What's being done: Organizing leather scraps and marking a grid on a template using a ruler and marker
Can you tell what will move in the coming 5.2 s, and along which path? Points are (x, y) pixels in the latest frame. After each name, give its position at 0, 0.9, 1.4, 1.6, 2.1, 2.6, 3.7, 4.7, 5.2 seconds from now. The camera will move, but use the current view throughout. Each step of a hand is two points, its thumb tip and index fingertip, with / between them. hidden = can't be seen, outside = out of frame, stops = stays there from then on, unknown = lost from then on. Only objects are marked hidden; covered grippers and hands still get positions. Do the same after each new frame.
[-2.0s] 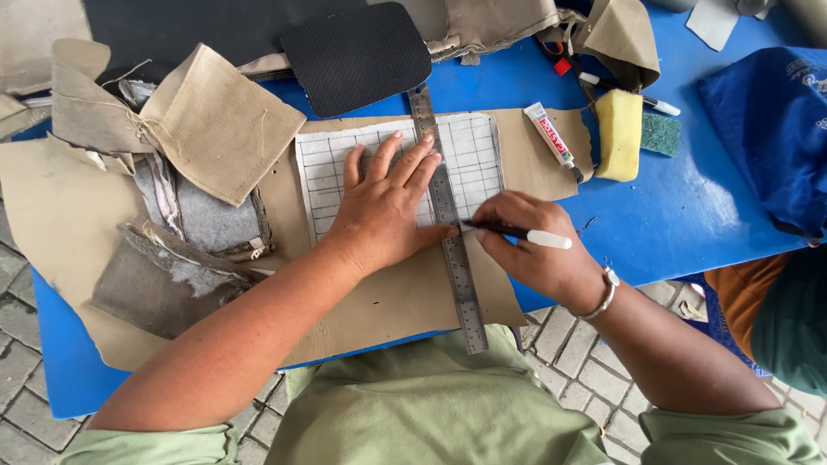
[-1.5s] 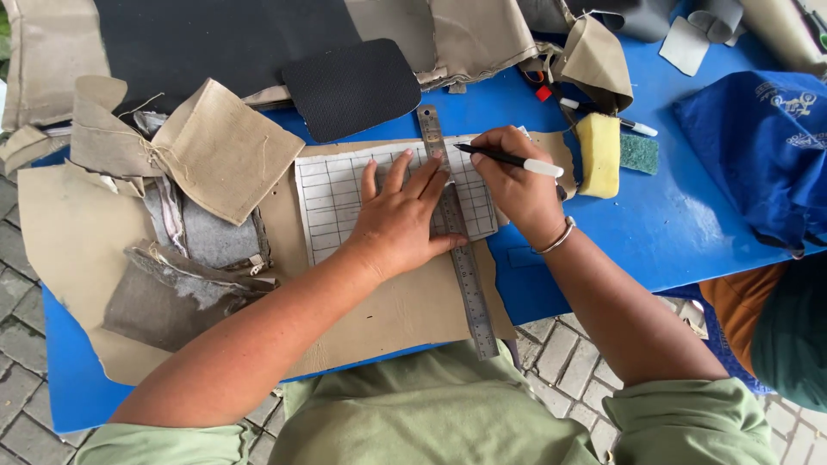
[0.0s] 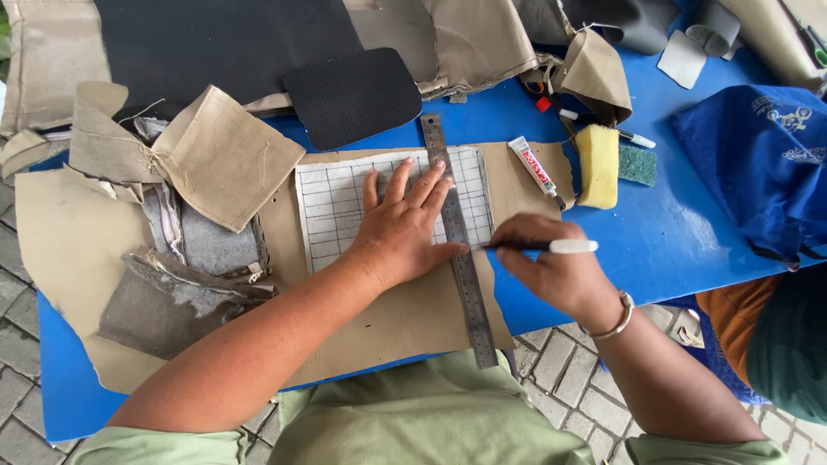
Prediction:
steel ruler: (459, 240) (479, 235) (478, 234) (479, 232) (462, 236) (367, 258) (351, 266) (361, 266) (363, 264)
black marker with white cap: (540, 245) (516, 169) (514, 177) (527, 209) (519, 208) (452, 211) (446, 185) (470, 178) (404, 181)
white grid template: (394, 208) (394, 208) (394, 208) (394, 208) (398, 208) (360, 227) (354, 224) (387, 218) (383, 216)
left hand: (469, 250)/(446, 181) (488, 244)/(466, 177) (486, 245)/(465, 178) (487, 243)/(465, 176) (472, 245)/(450, 181) (377, 263)/(348, 197) (358, 278)/(327, 208) (371, 271)/(344, 198) (373, 273)/(346, 199)
right hand: (501, 250)/(491, 246) (490, 164)/(487, 151) (488, 169)/(486, 158) (495, 202)/(495, 192) (476, 196)/(473, 177) (420, 190)/(415, 166) (429, 195)/(429, 158) (449, 151)/(450, 124) (378, 174)/(373, 169)

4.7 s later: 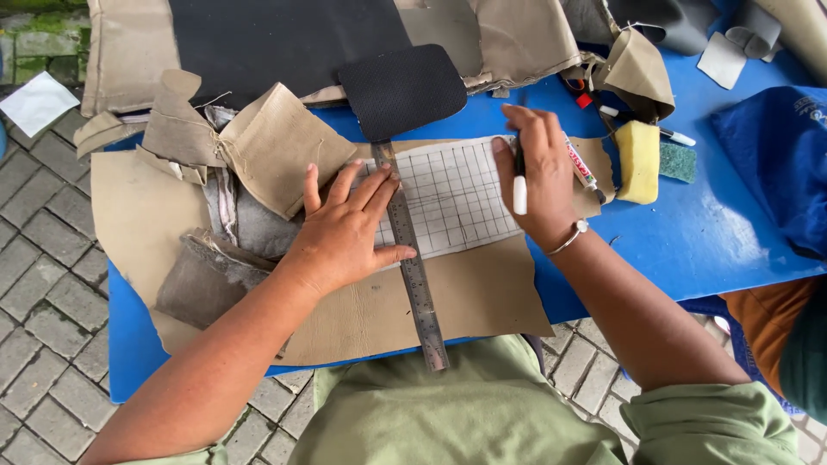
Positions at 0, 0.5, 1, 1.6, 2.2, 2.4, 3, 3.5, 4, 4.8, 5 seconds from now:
steel ruler: (406, 248) (408, 247) (407, 247) (408, 248) (406, 245) (407, 244) (385, 246) stops
black marker with white cap: (518, 164) (451, 167) (447, 171) (439, 178) (467, 265) (483, 233) (467, 199) (427, 176) (421, 180) (446, 273) (479, 232)
left hand: (417, 253)/(391, 183) (419, 255)/(393, 184) (418, 254)/(394, 183) (417, 256)/(394, 184) (415, 254)/(394, 179) (414, 256)/(393, 182) (394, 259)/(369, 190) stops
right hand: (498, 138)/(501, 111) (427, 160)/(422, 155) (422, 165)/(418, 157) (418, 171)/(416, 163) (438, 261)/(434, 256) (450, 219)/(447, 205) (435, 182)/(426, 172) (403, 172)/(399, 161) (399, 175)/(396, 164) (418, 268)/(414, 264) (438, 214)/(435, 198)

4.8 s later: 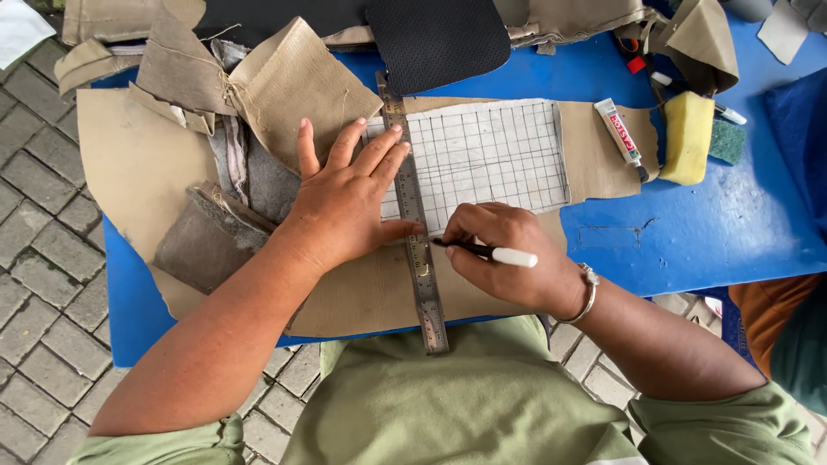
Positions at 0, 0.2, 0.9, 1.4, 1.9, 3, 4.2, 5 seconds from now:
steel ruler: (412, 214) (412, 214) (410, 218) (412, 216) (417, 217) (417, 216) (435, 217) (551, 208)
black marker with white cap: (483, 251) (523, 207) (594, 124) (592, 115) (469, 126) (463, 164) (452, 281) (594, 224)
white grid template: (467, 168) (467, 168) (485, 163) (487, 160) (495, 159) stops
left hand: (422, 230)/(400, 148) (419, 230)/(399, 149) (416, 234)/(400, 150) (414, 232)/(400, 149) (427, 230)/(404, 147) (428, 228)/(406, 151) (403, 221)/(387, 171) (460, 283)/(458, 227)
right hand: (452, 243)/(448, 238) (478, 184)/(476, 167) (588, 124)/(588, 95) (590, 112)/(589, 85) (441, 117)/(437, 112) (436, 152)/(441, 149) (461, 277)/(441, 250) (590, 233)/(582, 188)

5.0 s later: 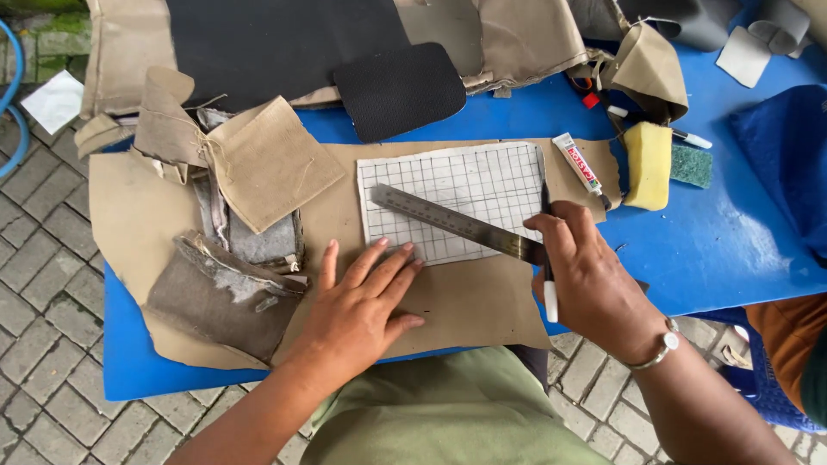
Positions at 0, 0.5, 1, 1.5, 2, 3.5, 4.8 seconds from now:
steel ruler: (507, 242) (447, 213) (461, 207) (451, 203) (447, 200) (447, 199) (443, 217)
black marker with white cap: (548, 256) (493, 219) (544, 245) (547, 243) (461, 137) (422, 154) (411, 155)
left hand: (423, 316)/(418, 262) (428, 280)/(415, 214) (427, 252)/(424, 199) (431, 251)/(423, 193) (432, 253)/(412, 188) (431, 252)/(411, 186) (423, 252)/(409, 196)
right hand: (547, 264)/(531, 222) (488, 230)/(473, 193) (541, 243)/(526, 215) (539, 245)/(524, 214) (430, 132)/(425, 130) (397, 156)/(392, 147) (388, 156)/(385, 148)

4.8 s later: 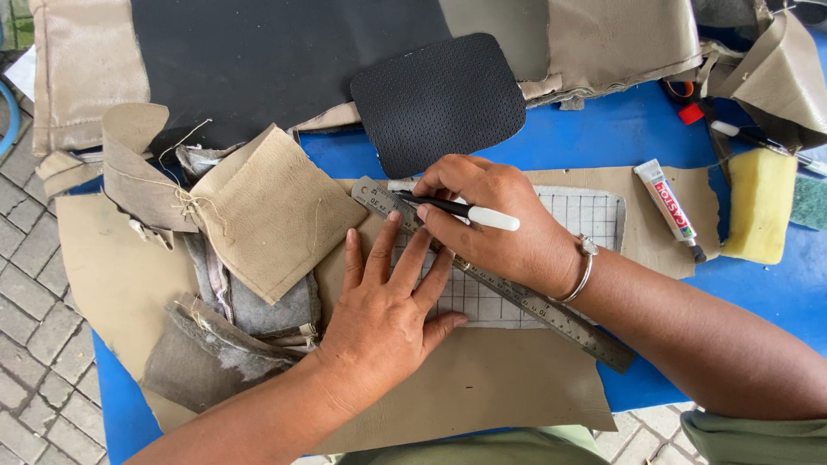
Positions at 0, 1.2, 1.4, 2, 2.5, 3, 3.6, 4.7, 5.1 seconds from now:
black marker with white cap: (456, 208) (500, 209) (498, 211) (487, 219) (483, 223) (481, 228) (491, 240) (525, 229) (507, 231)
right hand: (425, 208)/(422, 199) (460, 210)/(459, 204) (459, 212)/(458, 205) (452, 219)/(449, 208) (452, 220)/(448, 211) (448, 224)/(445, 213) (458, 235)/(456, 228) (482, 228)/(478, 214) (467, 229)/(465, 208)

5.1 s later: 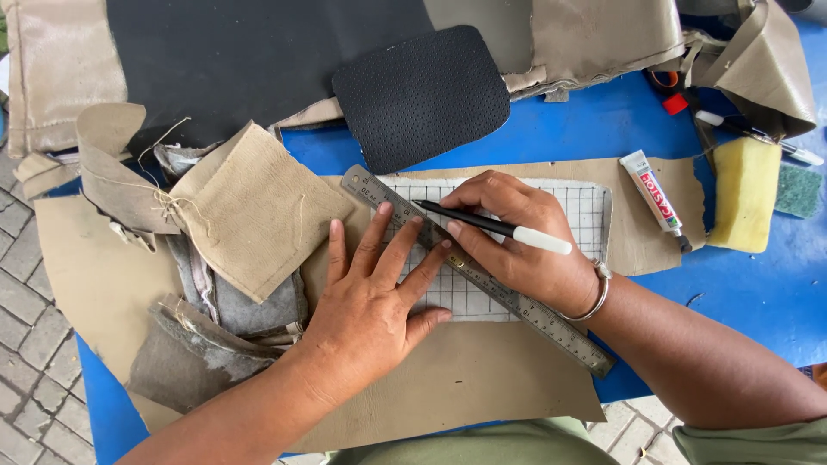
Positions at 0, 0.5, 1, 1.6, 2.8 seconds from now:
steel ruler: (477, 271) (477, 270) (478, 270) (483, 268) (497, 273)
black marker with white cap: (492, 225) (488, 225) (516, 232) (520, 198) (502, 187)
right hand: (452, 223)/(450, 202) (450, 224)/(446, 206) (473, 224)/(469, 209) (475, 203)/(470, 188) (464, 190)/(458, 180)

